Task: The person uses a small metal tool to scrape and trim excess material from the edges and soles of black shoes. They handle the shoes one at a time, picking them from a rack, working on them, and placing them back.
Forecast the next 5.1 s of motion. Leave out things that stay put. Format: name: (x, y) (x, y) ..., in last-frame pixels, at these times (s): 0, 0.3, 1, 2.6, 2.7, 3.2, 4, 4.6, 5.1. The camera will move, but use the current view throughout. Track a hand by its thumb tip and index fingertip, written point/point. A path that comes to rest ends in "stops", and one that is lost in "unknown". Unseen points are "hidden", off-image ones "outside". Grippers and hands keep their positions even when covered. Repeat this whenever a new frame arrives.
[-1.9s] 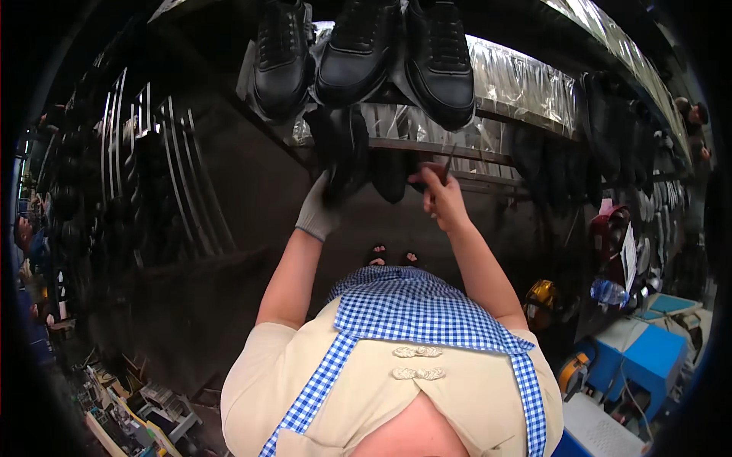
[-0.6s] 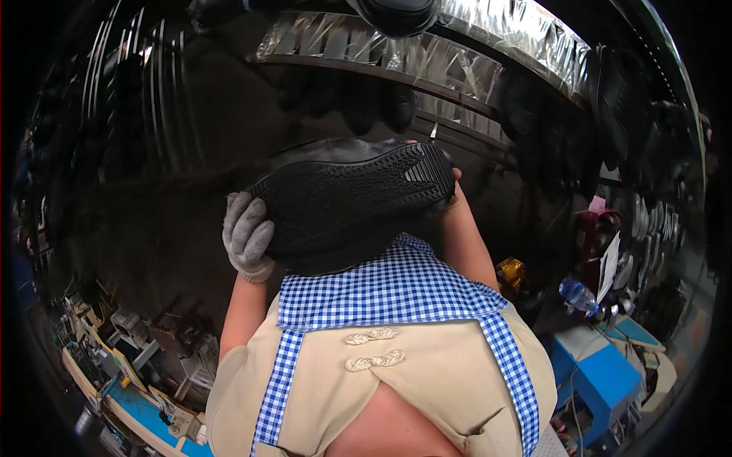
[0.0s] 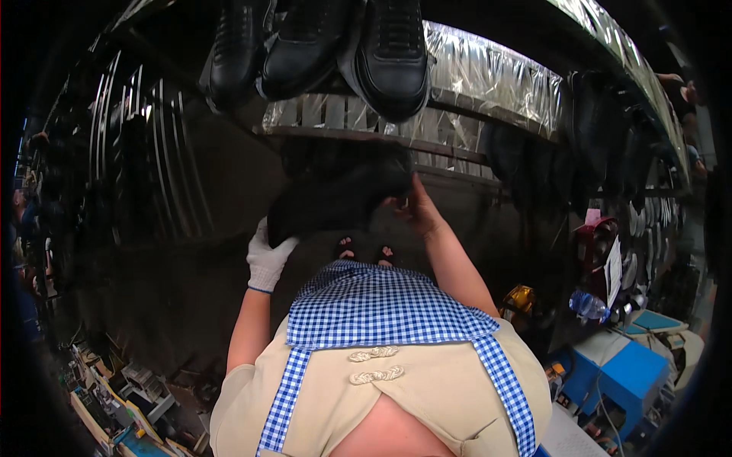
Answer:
small metal scraping tool: (434, 168) (434, 155) (441, 175) (382, 179) (384, 179) (443, 189) (461, 203) hidden hidden
black lace-up shoe: (340, 197) (297, 141) (296, 118) stops
black lace-up shoe: (307, 46) (307, 46) (307, 46) (294, 240) (296, 238) (362, 148) (358, 123) stops
black lace-up shoe: (234, 55) (234, 55) (234, 55) (234, 55) (234, 55) (234, 55) (234, 55) (246, 50) (268, 46)
left hand: (291, 235)/(277, 213) (288, 172)/(291, 165) (275, 127)/(249, 102) (225, 285)/(231, 270) (229, 284)/(235, 270) (348, 191)/(345, 163) (316, 142)/(282, 118) (241, 84)/(242, 81) (246, 83)/(253, 79)
right hand: (414, 171)/(393, 176) (415, 153)/(405, 160) (421, 178)/(413, 185) (358, 208)/(346, 172) (360, 208)/(348, 172) (420, 195)/(426, 183) (440, 203)/(439, 194) (402, 93)/(427, 80) (390, 101)/(418, 86)

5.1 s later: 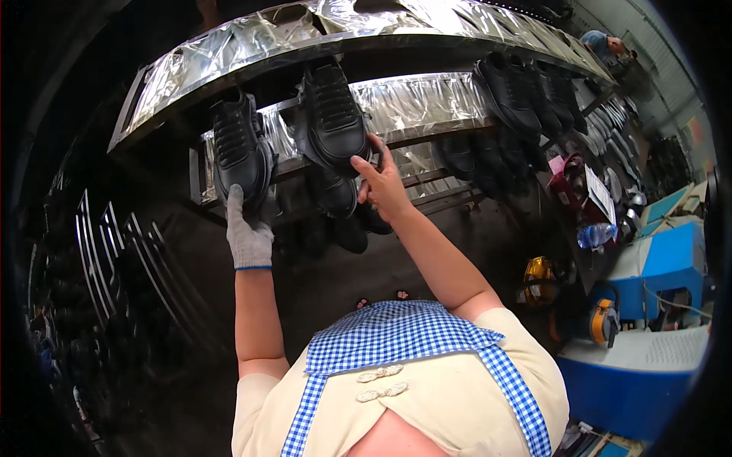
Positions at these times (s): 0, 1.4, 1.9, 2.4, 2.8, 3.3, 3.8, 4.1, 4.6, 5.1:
small metal scraping tool: hidden hidden hidden hidden hidden (430, 227) (452, 233) (463, 235) (483, 233) (495, 226)
black lace-up shoe: (240, 151) (405, 238) (421, 243) (410, 240) (397, 224) (253, 179) (236, 158) (212, 156) stops
left hand: (235, 188)/(237, 184) (349, 286)/(344, 276) (371, 281)/(372, 279) (349, 279)/(352, 273) (344, 281)/(318, 256) (240, 238)/(249, 225) (221, 194)/(225, 185) (203, 205)/(211, 200) (318, 152)/(285, 157) (340, 143)/(313, 142)
right hand: (355, 159)/(368, 139) (443, 237)/(436, 223) (460, 223)/(449, 213) (453, 219)/(441, 212) (421, 230)/(410, 210) (418, 240)/(407, 234) (448, 239)/(441, 241) (451, 236)/(443, 238) (473, 234)/(465, 236) (485, 230)/(477, 232)

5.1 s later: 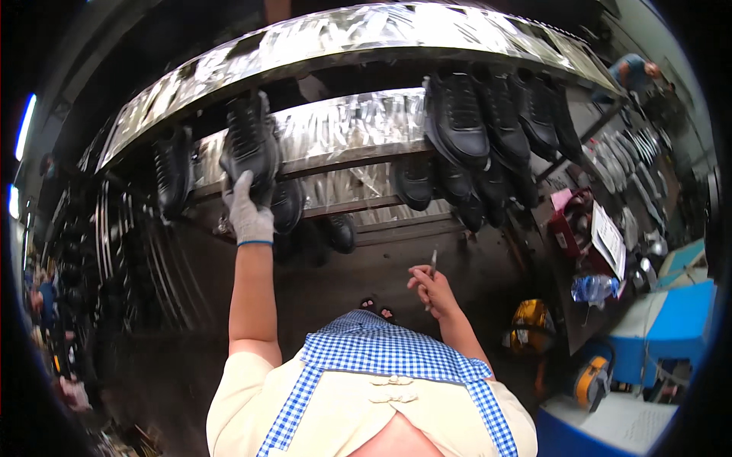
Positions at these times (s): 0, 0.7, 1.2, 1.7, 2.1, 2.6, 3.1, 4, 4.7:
small metal scraping tool: (432, 268) (472, 240) (515, 228) (532, 216) (525, 217) (511, 217) (468, 323) (496, 289) (501, 262)
black lace-up shoe: (457, 118) (457, 118) (449, 121) (454, 119) (450, 128) (386, 295) (416, 346) (457, 333) (467, 323)
black lace-up shoe: (503, 120) (503, 120) (503, 120) (503, 120) (507, 121) (521, 155) stops
left hand: (248, 173)/(234, 170) (327, 217)/(342, 216) (442, 150)/(456, 157) (443, 137)/(461, 132) (459, 159)/(457, 151) (338, 301)/(315, 281) (433, 330)/(412, 297) (479, 324)/(462, 291) (483, 317)/(468, 284)
right hand: (417, 271)/(411, 272) (451, 237)/(447, 239) (498, 226)/(492, 229) (517, 220)/(513, 220) (514, 167)/(512, 138) (478, 227)/(473, 220) (453, 306)/(442, 306) (494, 306)/(489, 297) (503, 280)/(496, 262)

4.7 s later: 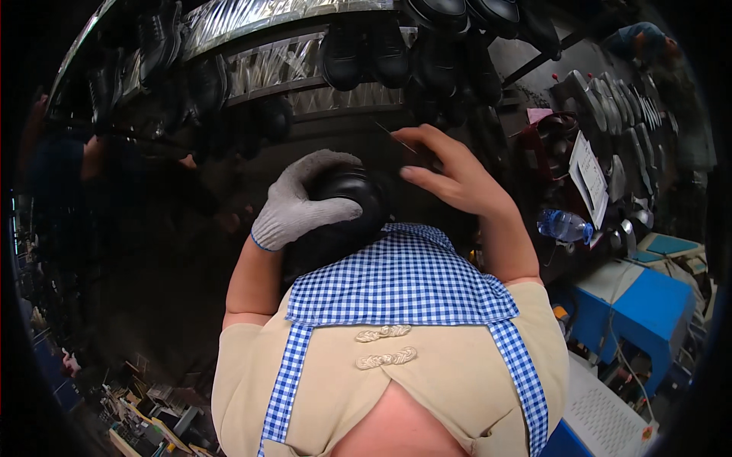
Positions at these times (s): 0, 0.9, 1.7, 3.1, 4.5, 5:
small metal scraping tool: (403, 143) (369, 178) (384, 176) (418, 136) (494, 94) (521, 100)
black lace-up shoe: (337, 217) (331, 208) (328, 208) (344, 153) outside outside
black lace-up shoe: (435, 11) (435, 11) (435, 11) (435, 11) outside (389, 96)
left hand: (360, 212)/(352, 166) (354, 203)/(339, 159) (348, 203)/(335, 159) (260, 160)/(274, 146) (439, 24)/(436, 24) (291, 126)/(301, 106)
right hand: (404, 168)/(396, 142) (401, 196)/(375, 180) (423, 190)/(399, 178) (373, 188)/(389, 112) (469, 97)/(458, 94) (496, 87)/(491, 82)

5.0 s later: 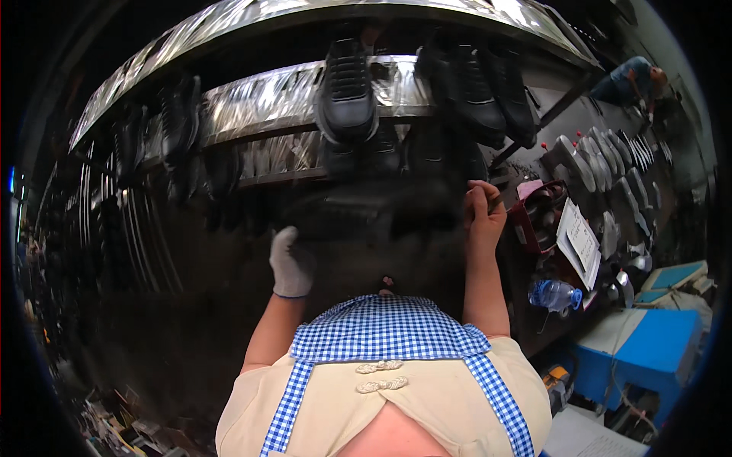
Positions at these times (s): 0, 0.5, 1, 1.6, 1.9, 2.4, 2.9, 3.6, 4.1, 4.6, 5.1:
small metal scraping tool: (495, 199) (344, 270) (347, 287) (416, 271) (443, 245) (485, 199) (526, 158) hidden hidden (373, 267) (394, 324)
black lace-up shoe: (372, 211) (283, 295) (307, 306) (322, 265) (367, 220) (418, 111) (412, 90) stops
left hand: (293, 226)/(302, 207) (317, 260)/(307, 216) (344, 282)/(348, 239) (308, 230)/(314, 194) (274, 189)/(294, 175) (397, 166)/(399, 150) (475, 193)/(476, 190) (380, 246)/(375, 245) (337, 258)/(336, 257) (299, 294)/(296, 294) (292, 268)/(289, 267)
right hand: (472, 189)/(468, 183) (347, 243)/(324, 236) (371, 272)/(368, 259) (402, 286)/(406, 268) (411, 274)/(441, 214) (461, 191)/(461, 179) (518, 155)/(525, 151) (426, 256)/(423, 258) (390, 253)/(390, 254) (373, 275)/(380, 270) (392, 328)/(396, 328)

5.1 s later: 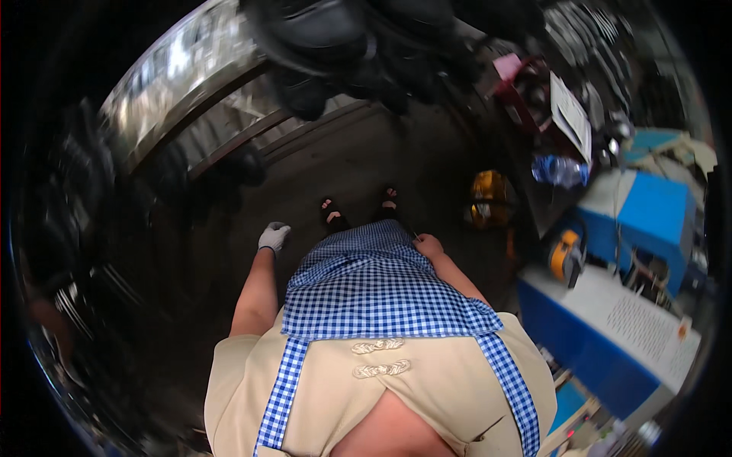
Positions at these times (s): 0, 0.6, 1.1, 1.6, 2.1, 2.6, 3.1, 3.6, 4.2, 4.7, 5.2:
small metal scraping tool: (414, 235) (423, 164) (428, 106) (424, 101) (423, 103) (457, 136) (492, 175) (554, 203) (541, 228) (545, 229) (559, 228)
black lace-up shoe: hidden (423, 86) (422, 85) (415, 80) (411, 80) (410, 82) (458, 149) (499, 204) (514, 240) (502, 237) (495, 224)
left hand: (288, 227)/(284, 226) (362, 187)/(359, 183) (417, 108)/(424, 88) (416, 98)/(434, 85) (412, 100)/(429, 83) (395, 104)/(396, 85) (434, 125)/(428, 107) (524, 194)/(512, 166) (549, 253)/(549, 214) (536, 254)/(537, 213) (537, 231)/(535, 192)
right hand: (414, 241)/(417, 239) (428, 182)/(424, 184) (421, 101)/(423, 103) (416, 103)/(417, 103) (416, 103)/(418, 103) (415, 89)/(413, 98) (472, 175)/(479, 173) (535, 203)/(543, 188) (552, 247)/(562, 239) (552, 246)/(559, 239) (554, 235)/(564, 220)

